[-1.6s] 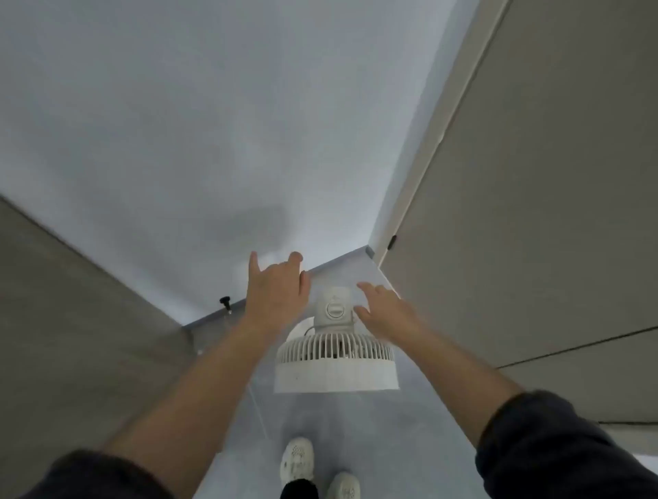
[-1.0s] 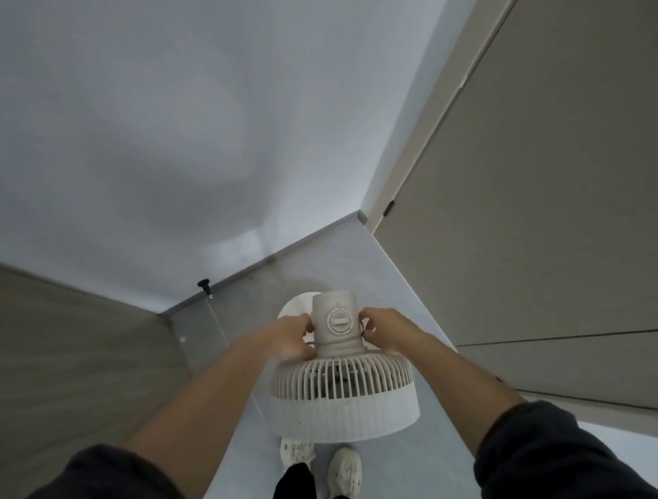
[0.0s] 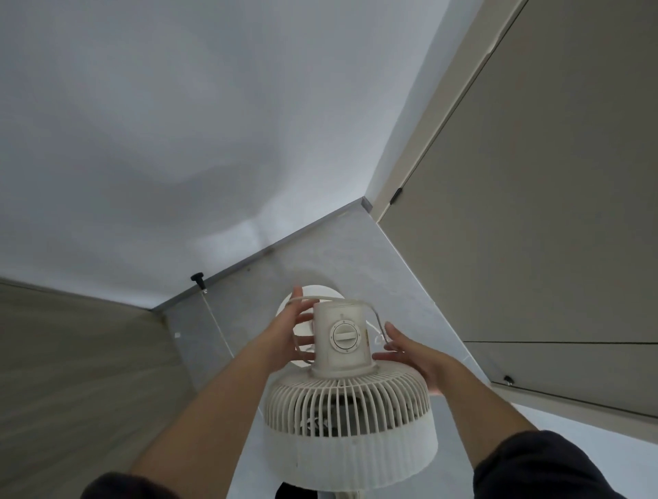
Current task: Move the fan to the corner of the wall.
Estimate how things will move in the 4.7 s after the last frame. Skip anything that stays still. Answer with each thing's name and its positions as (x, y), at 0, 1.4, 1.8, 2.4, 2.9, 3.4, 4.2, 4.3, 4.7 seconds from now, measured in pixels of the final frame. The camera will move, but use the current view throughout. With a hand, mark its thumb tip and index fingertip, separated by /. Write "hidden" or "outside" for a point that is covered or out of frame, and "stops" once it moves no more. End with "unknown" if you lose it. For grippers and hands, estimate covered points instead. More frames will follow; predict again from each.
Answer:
white pedestal fan: (349, 399) (344, 424) (350, 431) outside outside hidden hidden hidden hidden
white fan power cord: (355, 302) (370, 279) (382, 303) (339, 369) outside outside hidden hidden hidden
left hand: (300, 285)/(324, 302) (334, 313)/(337, 318) (345, 324)/(335, 319) (322, 450)/(310, 412) outside unknown
right hand: (385, 323)/(381, 350) (360, 321)/(349, 330) (357, 321)/(347, 331) (331, 426)/(315, 419) outside outside unknown

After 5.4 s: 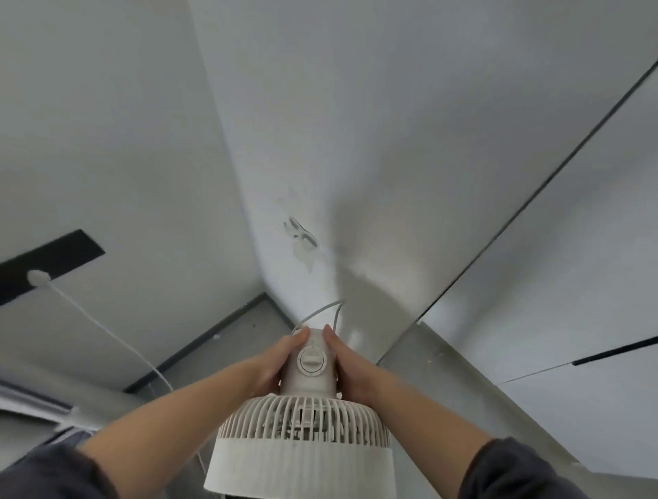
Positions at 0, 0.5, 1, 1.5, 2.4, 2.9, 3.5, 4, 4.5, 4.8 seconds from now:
white pedestal fan: (305, 418) (189, 346) (187, 315) (195, 297) (214, 284) (210, 285) (207, 287) (200, 293) (197, 302) (187, 310)
white fan power cord: (335, 303) (255, 269) (239, 254) (236, 249) (250, 234) (246, 238) (241, 235) (232, 233) (193, 263) (216, 253)
left hand: (314, 328)/(317, 358) (228, 281)/(238, 312) (214, 268)/(227, 293) (214, 258)/(221, 274) (229, 236)/(238, 258) (227, 240)/(235, 263) (225, 244)/(232, 267) (214, 252)/(220, 275) (215, 263)/(207, 269) (216, 263)/(205, 259)
right hand: (321, 325)/(307, 351) (231, 278)/(228, 308) (218, 262)/(215, 288) (218, 252)/(219, 276) (238, 239)/(241, 263) (237, 239)/(237, 263) (233, 241)/(238, 267) (223, 250)/(229, 271) (223, 261)/(233, 273) (221, 262)/(235, 269)

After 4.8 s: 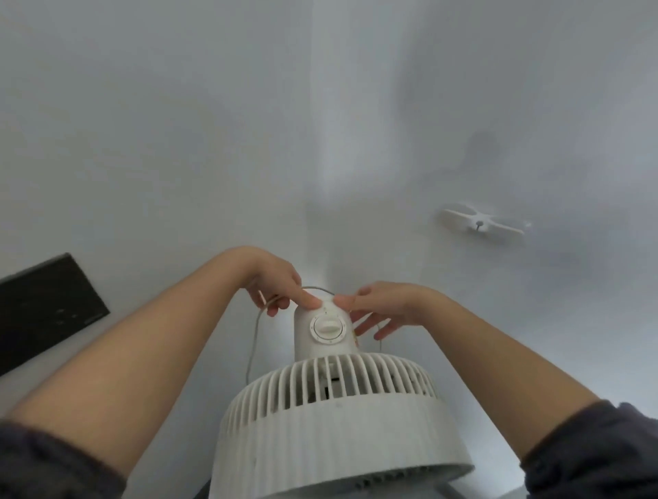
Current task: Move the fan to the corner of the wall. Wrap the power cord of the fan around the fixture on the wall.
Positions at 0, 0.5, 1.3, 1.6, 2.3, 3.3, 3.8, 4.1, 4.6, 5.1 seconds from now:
white pedestal fan: (334, 401) (382, 410) stops
white fan power cord: (314, 288) (366, 195) (559, 158) (566, 129) (646, 211) (599, 157) (544, 151) (543, 141) (526, 164) (515, 210)
left hand: (320, 305)/(294, 305) (350, 188)/(352, 209) (454, 98)/(413, 150) (446, 38)/(422, 96) (547, 183)/(553, 219) (511, 183)/(490, 187) (505, 144)/(485, 140) (422, 167)/(411, 178) (423, 216)/(416, 200) (434, 187)/(438, 206)
right hand: (333, 300)/(344, 314) (392, 219)/(386, 222) (617, 72)/(582, 84) (617, 60)/(582, 69) (631, 33)/(598, 58) outside/(646, 134) (554, 176)/(552, 199) (628, 140)/(620, 168) (559, 180)/(545, 200) (582, 243)/(568, 253)

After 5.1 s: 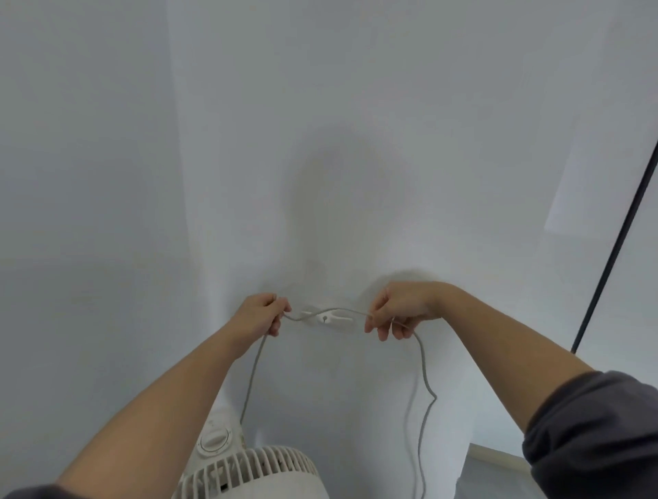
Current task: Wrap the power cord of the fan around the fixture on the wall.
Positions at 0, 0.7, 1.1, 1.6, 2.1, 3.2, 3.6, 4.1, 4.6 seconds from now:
white fan power cord: (334, 309) (325, 330) (316, 295) (328, 306) (336, 332) (313, 335) (304, 329) (303, 321) (301, 322)
left hand: (285, 300)/(289, 313) (251, 285)/(265, 290) (287, 294)/(299, 301) (289, 311)/(287, 317) (305, 339)/(294, 348) (288, 338)/(283, 355) (279, 323)/(276, 339) (284, 302)/(287, 313) (292, 292)/(291, 302)
right hand: (371, 324)/(368, 331) (353, 337)/(350, 346) (331, 306)/(327, 321) (368, 310)/(372, 319) (338, 356)/(338, 370) (352, 329)/(352, 311) (335, 318)/(318, 312) (316, 311)/(320, 313) (310, 306)/(319, 311)

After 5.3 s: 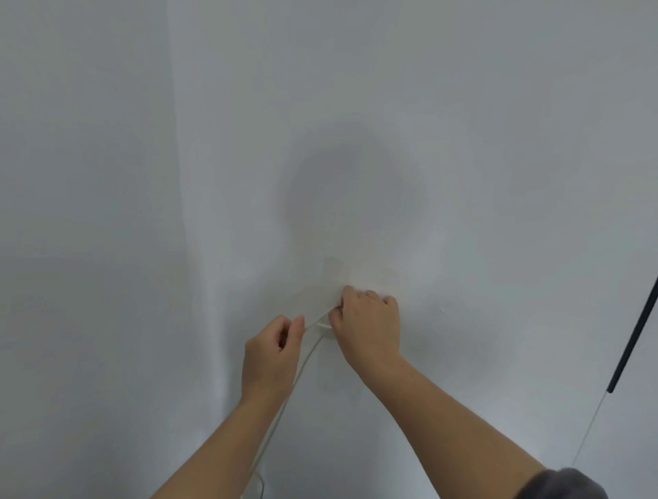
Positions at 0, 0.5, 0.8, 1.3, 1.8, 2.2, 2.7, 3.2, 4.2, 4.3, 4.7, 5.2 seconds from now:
white fan power cord: (314, 340) (340, 336) (358, 350) (383, 353) (378, 358) (365, 360) (363, 352) (343, 354) (313, 348) (314, 348) (315, 346) (317, 335)
left hand: (298, 316)/(289, 348) (314, 336)/(313, 358) (333, 348)/(327, 365) (356, 369)/(359, 381) (353, 375)/(354, 385) (343, 371)/(348, 383) (345, 363)/(354, 376) (317, 369)/(328, 379) (305, 321)/(304, 337) (307, 316)/(308, 330) (295, 323)/(298, 345) (294, 314)/(298, 348)
right hand: (339, 299)/(344, 304) (373, 315)/(360, 307) (381, 312)/(369, 317) (370, 318)/(377, 323) (366, 318)/(371, 317) (360, 315)/(361, 317) (353, 306)/(353, 310) (352, 315)/(336, 306) (352, 326)/(330, 325) (351, 327)/(330, 326) (332, 324)/(342, 326) (328, 303)/(338, 306)

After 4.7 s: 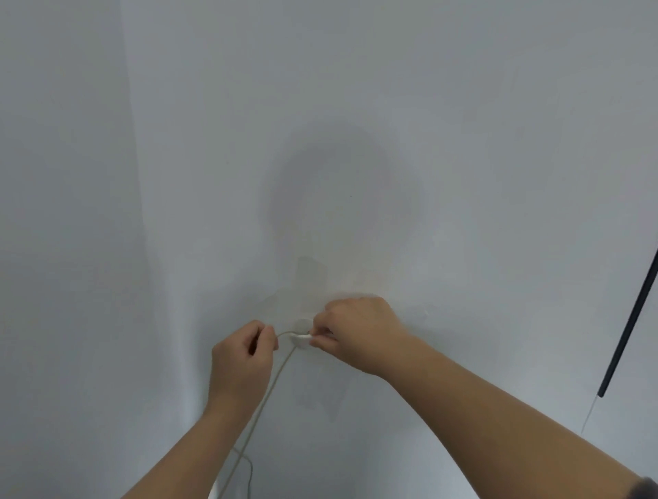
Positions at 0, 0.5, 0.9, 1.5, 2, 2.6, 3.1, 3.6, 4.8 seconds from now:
white fan power cord: (288, 355) (289, 343) (313, 333) (332, 362) (359, 365) (364, 370) (352, 371) (339, 374) (310, 353)
left hand: (266, 329)/(268, 354) (263, 319)/(266, 358) (293, 330)/(289, 370) (312, 368)/(314, 396) (342, 387)/(352, 408) (344, 394)/(355, 414) (333, 390)/(342, 411) (317, 398)/(327, 417) (297, 354)/(298, 374)
right hand: (307, 330)/(319, 332) (302, 307)/(315, 309) (328, 317)/(324, 312) (347, 324)/(339, 329) (354, 329)/(337, 321) (358, 326)/(343, 329) (361, 319)/(345, 327) (321, 325)/(328, 325) (320, 335)/(319, 326)

